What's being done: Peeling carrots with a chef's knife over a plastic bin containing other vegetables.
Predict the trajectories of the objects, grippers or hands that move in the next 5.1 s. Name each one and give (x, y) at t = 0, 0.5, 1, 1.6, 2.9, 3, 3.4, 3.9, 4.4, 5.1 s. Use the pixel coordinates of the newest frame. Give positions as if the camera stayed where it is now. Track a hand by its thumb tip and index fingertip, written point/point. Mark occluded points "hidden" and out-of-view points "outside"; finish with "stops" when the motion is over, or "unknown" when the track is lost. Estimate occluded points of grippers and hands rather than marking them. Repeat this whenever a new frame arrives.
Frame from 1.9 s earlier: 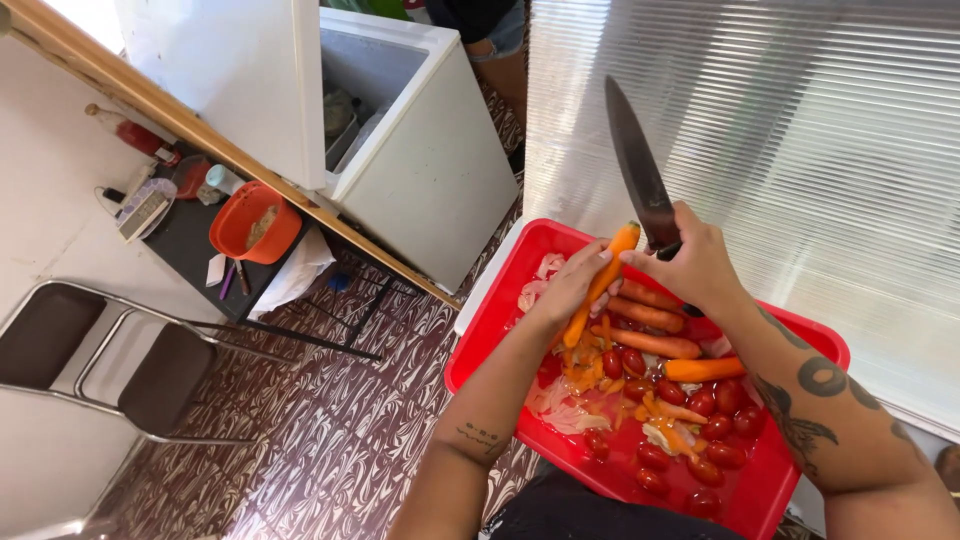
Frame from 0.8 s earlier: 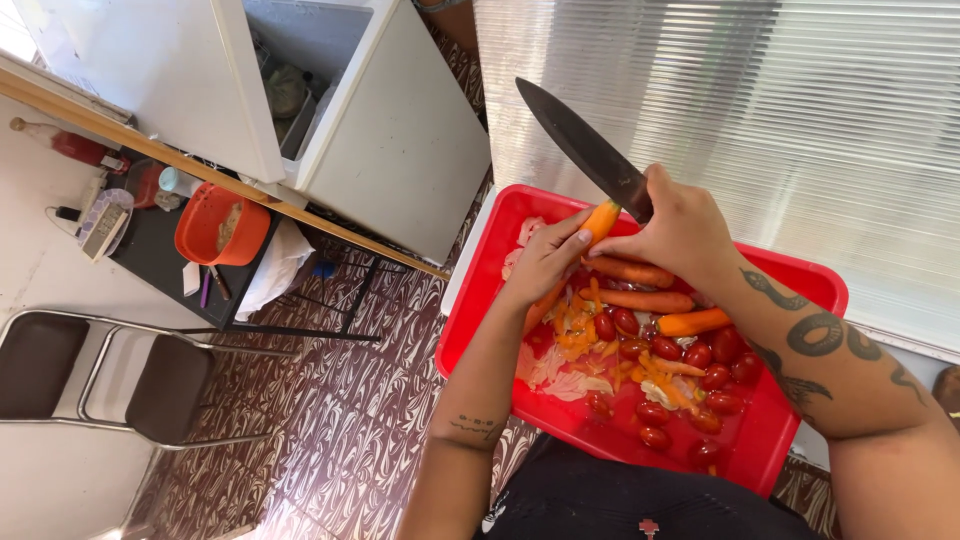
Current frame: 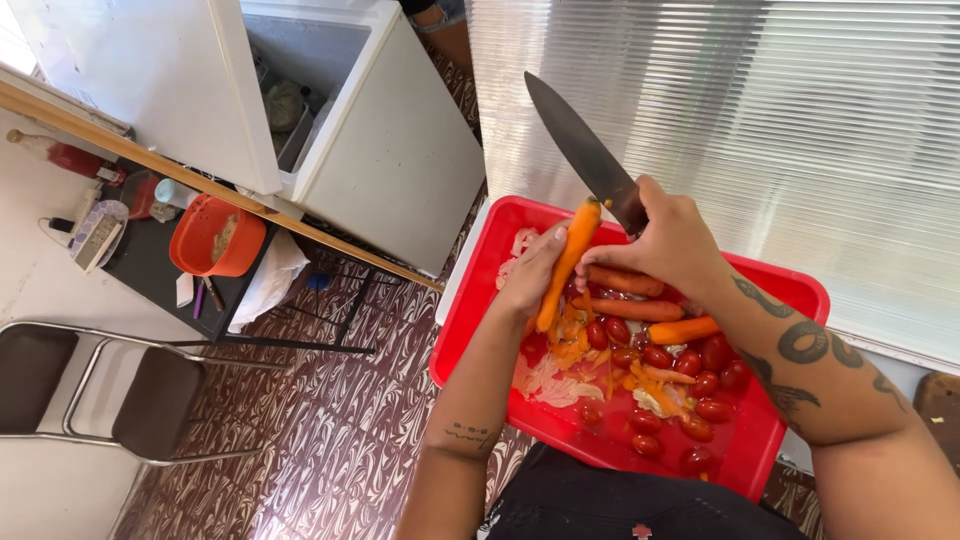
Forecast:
large chef's knife: (594, 162) (581, 176) (578, 173) (579, 176) (578, 176) (572, 182) (546, 229) (575, 181) (575, 170) (549, 224)
left hand: (564, 227)/(594, 221) (570, 239)/(598, 242) (560, 228)/(591, 225) (568, 234)/(596, 223) (567, 224)/(590, 251) (568, 224)/(591, 253) (563, 226)/(587, 244) (570, 230)/(585, 218) (570, 228)/(593, 230) (564, 221)/(583, 234)
right hand: (585, 260)/(634, 216) (579, 261)/(623, 222) (574, 266)/(628, 219) (574, 261)/(623, 222) (571, 265)/(622, 224) (571, 265)/(618, 224) (561, 262)/(592, 227) (570, 271)/(617, 225) (570, 277)/(618, 221) (556, 281)/(589, 238)

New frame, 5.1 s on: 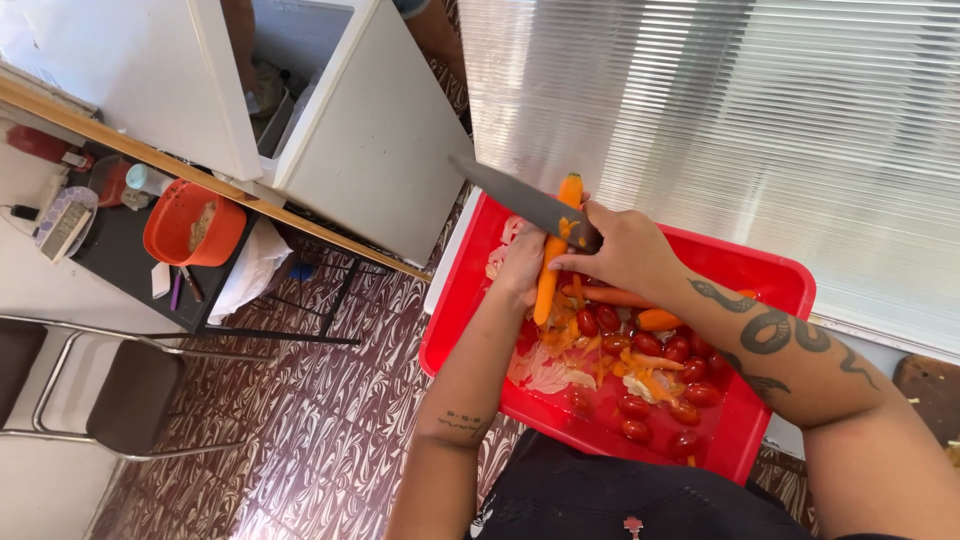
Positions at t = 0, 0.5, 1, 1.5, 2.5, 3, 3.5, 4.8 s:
large chef's knife: (543, 210) (564, 165) (567, 163) (557, 177) (553, 174) (579, 156) (565, 180) (553, 184)
long bright orange carrot: (554, 249) (560, 264) (561, 263) (558, 269) (556, 262) (544, 243) stops
left hand: (558, 207)/(577, 221) (560, 211)/(581, 224) (569, 213)/(588, 216) (562, 210)/(584, 223) (548, 202)/(577, 221) (523, 198)/(562, 193) (523, 203)/(549, 204) (519, 200)/(550, 198)
right hand: (550, 268)/(583, 225) (562, 263)/(609, 216) (563, 266)/(611, 209) (564, 264)/(605, 211) (555, 274)/(600, 224) (621, 181)/(628, 225) (578, 225)/(598, 235) (571, 254)/(588, 239)

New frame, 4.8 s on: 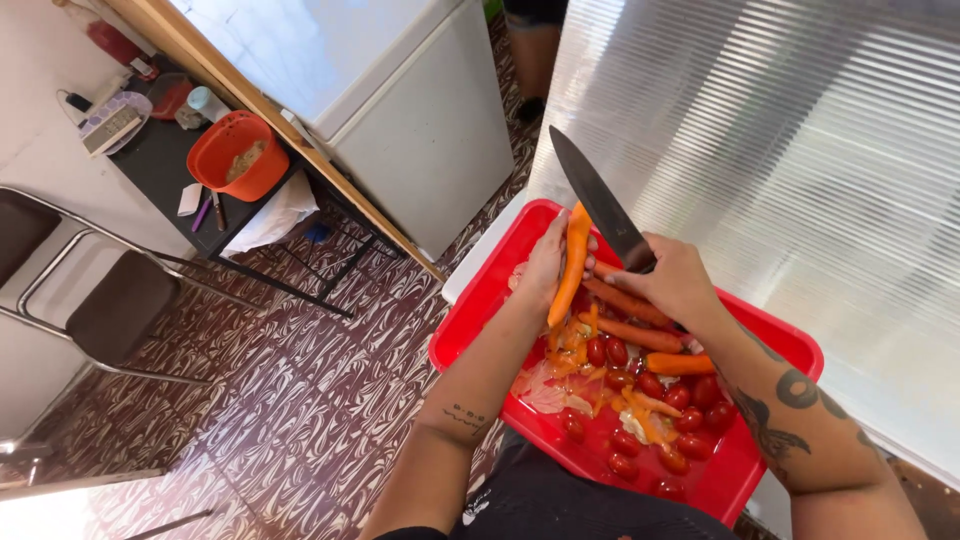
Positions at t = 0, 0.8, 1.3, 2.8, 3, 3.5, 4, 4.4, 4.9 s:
large chef's knife: (606, 210) (591, 214) (620, 204) (574, 242) (575, 235) (545, 264) (589, 211) (581, 221) (574, 223)
left hand: (566, 216)/(594, 223) (583, 221)/(597, 227) (599, 224)/(618, 234) (596, 228)/(607, 233) (591, 225)/(602, 231) (572, 203)/(611, 212) (583, 221)/(614, 222) (587, 225)/(615, 218) (588, 217)/(611, 220)
right hand: (605, 279)/(624, 270) (602, 277)/(615, 262) (591, 293)/(639, 264) (585, 293)/(621, 279) (610, 263)/(617, 285) (594, 281)/(591, 298) (624, 253)/(626, 275) (614, 257)/(623, 283) (609, 261)/(611, 277)

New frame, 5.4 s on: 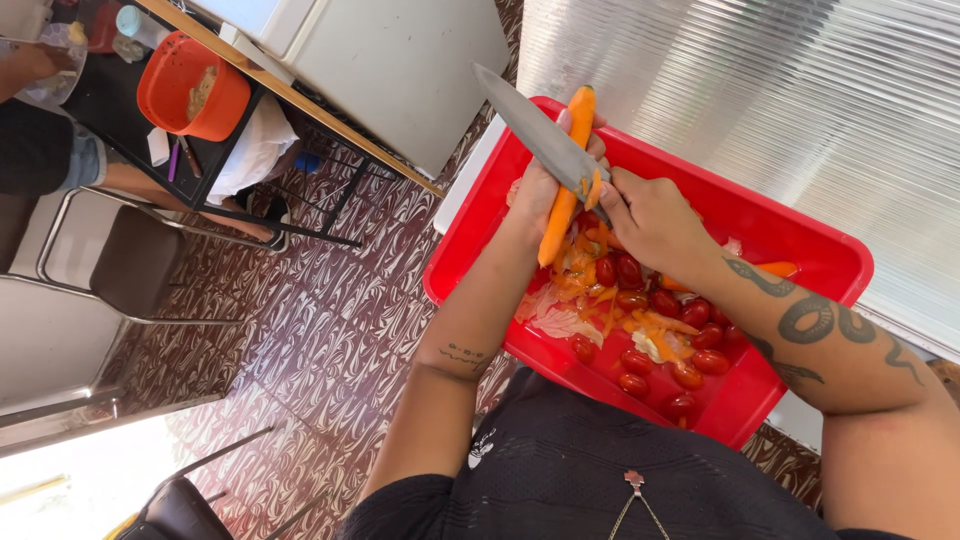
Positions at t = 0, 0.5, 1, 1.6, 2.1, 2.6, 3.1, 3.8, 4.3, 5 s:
large chef's knife: (555, 150) (530, 180) (503, 266) (539, 207) (553, 159) (540, 193) (536, 190) (523, 217) (567, 170) (563, 201)
long bright orange carrot: (569, 177) (559, 168) (538, 150) (538, 153) (554, 155) (561, 160) (567, 164) (560, 163) (584, 151) (579, 152)
left hand: (568, 111)/(604, 127) (549, 101)/(592, 111) (515, 85)/(555, 92) (511, 90)/(556, 90) (538, 100)/(569, 86) (543, 112)/(576, 87) (554, 118)/(588, 91) (542, 119)/(575, 96) (560, 102)/(590, 98) (555, 108)/(586, 104)
right hand: (596, 186)/(609, 208) (583, 207)/(599, 227) (555, 258)/(573, 264) (578, 240)/(610, 217) (559, 264)/(592, 212) (556, 261)/(590, 216) (554, 271)/(589, 210) (555, 266)/(604, 240) (577, 257)/(635, 224) (583, 249)/(624, 218)

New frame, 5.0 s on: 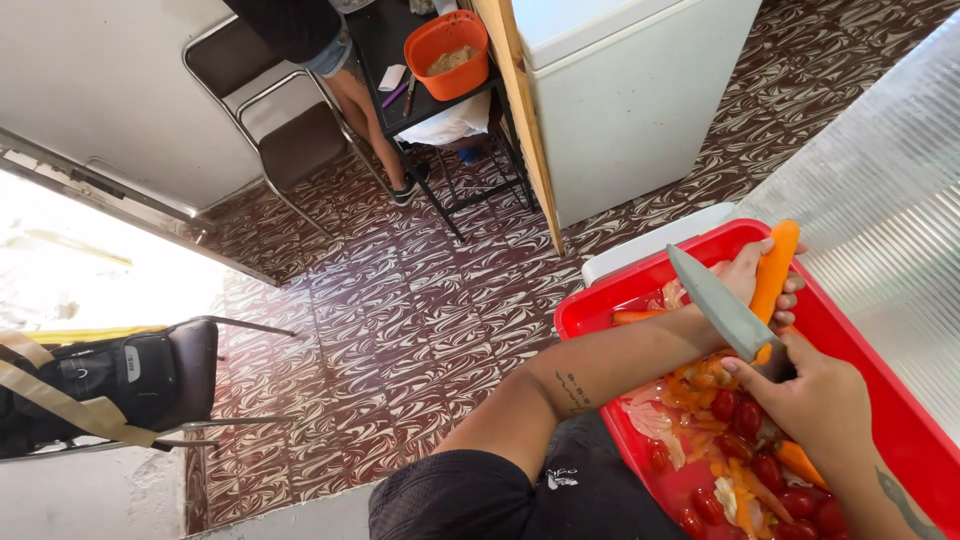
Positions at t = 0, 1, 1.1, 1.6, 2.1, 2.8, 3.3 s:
large chef's knife: (730, 316) (736, 307) (735, 307) (727, 306) (759, 292) (846, 268) (778, 278)
long bright orange carrot: (768, 287) (764, 289) (764, 287) (741, 272) (739, 270) (758, 290) (778, 309)
left hand: (772, 239)/(804, 253) (766, 239)/(790, 253) (764, 238)/(789, 252) (742, 219)/(767, 231) (739, 218)/(783, 231) (771, 241)/(811, 263) (808, 269)/(835, 290)
right hand: (727, 368)/(778, 366) (733, 364)/(799, 370) (733, 362)/(800, 368) (729, 362)/(782, 343) (750, 342)/(814, 350) (790, 322)/(834, 339) (718, 376)/(807, 346)

